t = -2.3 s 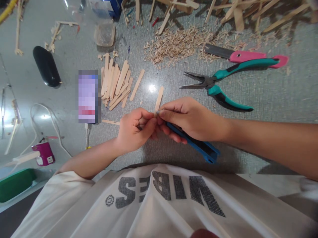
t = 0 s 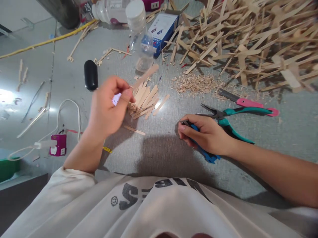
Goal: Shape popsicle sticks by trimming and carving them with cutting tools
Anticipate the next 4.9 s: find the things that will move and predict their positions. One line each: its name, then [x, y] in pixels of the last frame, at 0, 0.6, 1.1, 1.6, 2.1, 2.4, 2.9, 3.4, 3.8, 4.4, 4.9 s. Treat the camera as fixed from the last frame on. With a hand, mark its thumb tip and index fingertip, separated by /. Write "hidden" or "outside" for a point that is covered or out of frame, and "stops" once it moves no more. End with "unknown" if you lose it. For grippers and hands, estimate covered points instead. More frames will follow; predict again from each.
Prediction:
wooden popsicle stick: [145, 77] [133, 82] [131, 79] [129, 78] [131, 78] [131, 77] [134, 77] [172, 104] [197, 121] [192, 125] [190, 130]
blue utility knife: [200, 143] [200, 143] [199, 144] [199, 144] [199, 143] [199, 144] [200, 144] [201, 144] [218, 145] [212, 144] [210, 141]
left hand: [134, 90]/[130, 95] [130, 89]/[119, 92] [129, 88]/[117, 90] [127, 87]/[114, 89] [128, 85]/[116, 88] [128, 83]/[117, 88] [129, 88]/[120, 89] [168, 115]/[160, 117] [182, 128]/[178, 131] [182, 131]/[176, 133] [172, 121]/[170, 126]
right hand: [175, 126]/[183, 136] [173, 127]/[184, 136] [174, 127]/[184, 136] [174, 127]/[184, 136] [173, 127]/[184, 135] [176, 127]/[184, 136] [174, 127]/[184, 136] [175, 123]/[184, 132] [202, 127]/[197, 122] [184, 131]/[191, 127] [185, 130]/[190, 128]

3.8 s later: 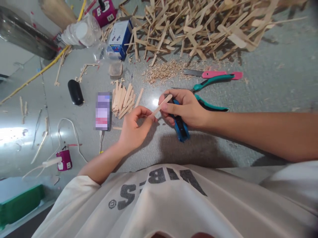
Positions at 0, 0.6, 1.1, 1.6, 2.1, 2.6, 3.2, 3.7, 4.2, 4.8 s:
wooden popsicle stick: [161, 106] [162, 110] [159, 115] [156, 112] [152, 106] [147, 103] [156, 107] [154, 108] [154, 110] [154, 114]
blue utility knife: [178, 120] [179, 122] [176, 120] [172, 116] [174, 121] [170, 119] [173, 126] [177, 130] [179, 132] [179, 137]
left hand: [155, 115]/[153, 119] [158, 119]/[155, 121] [144, 112]/[146, 117] [154, 119]/[155, 124] [141, 113]/[150, 119] [137, 109]/[146, 118] [151, 116]/[153, 126] [151, 117]/[151, 128] [152, 119]/[147, 130] [153, 120]/[147, 132]
right hand: [156, 109]/[162, 106] [152, 117]/[162, 112] [151, 115]/[161, 113] [151, 109]/[159, 108] [158, 108]/[163, 104] [156, 110]/[163, 111] [154, 117]/[156, 121] [156, 117]/[156, 124] [155, 119]/[159, 125] [152, 123]/[158, 129]

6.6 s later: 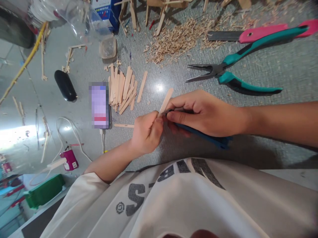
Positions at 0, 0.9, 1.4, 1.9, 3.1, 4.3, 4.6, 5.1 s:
blue utility knife: [197, 132] [197, 132] [199, 134] [201, 135] [214, 135] [202, 132] stops
right hand: [162, 119]/[170, 127] [166, 114]/[169, 125] [164, 117]/[171, 126] [165, 116]/[170, 126] [160, 117]/[179, 132] [165, 116]/[174, 127] [164, 116]/[170, 125] [163, 116]/[168, 125]

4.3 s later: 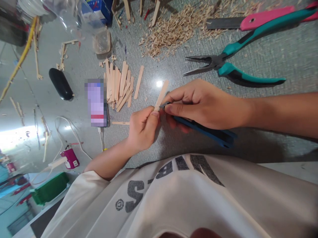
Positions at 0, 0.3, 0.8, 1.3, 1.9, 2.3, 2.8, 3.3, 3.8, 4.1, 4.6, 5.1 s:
blue utility knife: [200, 128] [200, 127] [200, 129] [207, 134] [200, 130] [198, 128] [204, 129] [206, 127] [203, 126] stops
left hand: [158, 109]/[153, 128] [158, 110]/[152, 128] [158, 111]/[152, 129] [158, 116]/[157, 127] [163, 116]/[156, 130] [159, 111]/[154, 129] [161, 111]/[155, 128] [163, 110]/[156, 129] [160, 108]/[158, 125] [162, 108]/[162, 126] stops
right hand: [162, 112]/[172, 124] [161, 112]/[167, 122] [160, 113]/[165, 122] [159, 114]/[175, 126] [162, 117]/[169, 126] [159, 114]/[169, 122] [161, 111]/[171, 125] [158, 116]/[172, 125] [161, 110]/[171, 120] [162, 112]/[169, 120] [160, 110]/[169, 121] [161, 108]/[169, 120]

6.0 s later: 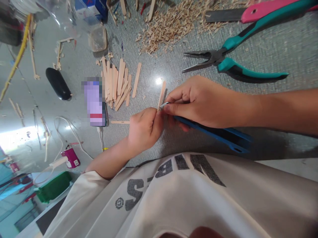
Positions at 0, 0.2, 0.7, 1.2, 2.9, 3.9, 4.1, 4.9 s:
wooden popsicle stick: [161, 97] [161, 96] [161, 95] [160, 94] [151, 86] [155, 91] stops
blue utility knife: [208, 131] [208, 129] [203, 125] [201, 125] [212, 72] [174, 95] stops
left hand: [160, 112]/[155, 126] [161, 110]/[156, 126] [161, 107]/[159, 125] [160, 106]/[159, 125] [157, 97]/[158, 105] [148, 100]/[149, 110] stops
right hand: [163, 112]/[178, 126] [156, 112]/[175, 125] [159, 109]/[165, 122] [162, 108]/[166, 120] [175, 91]/[171, 84] [166, 107]/[182, 89] stops

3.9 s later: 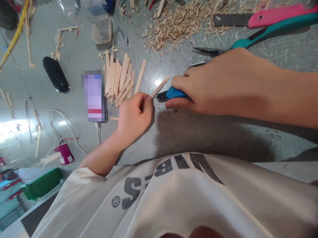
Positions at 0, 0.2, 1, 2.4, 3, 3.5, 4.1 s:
left hand: [150, 98]/[151, 108] [152, 98]/[151, 109] [152, 99]/[151, 109] [150, 100]/[151, 110] [154, 100]/[152, 109] [151, 102]/[151, 112] [151, 103]/[150, 116]
right hand: [168, 106]/[185, 89] [167, 107]/[184, 89] [167, 106]/[186, 91] [167, 106]/[182, 90] [166, 107]/[183, 88] [166, 104]/[177, 88] [165, 103]/[176, 89]

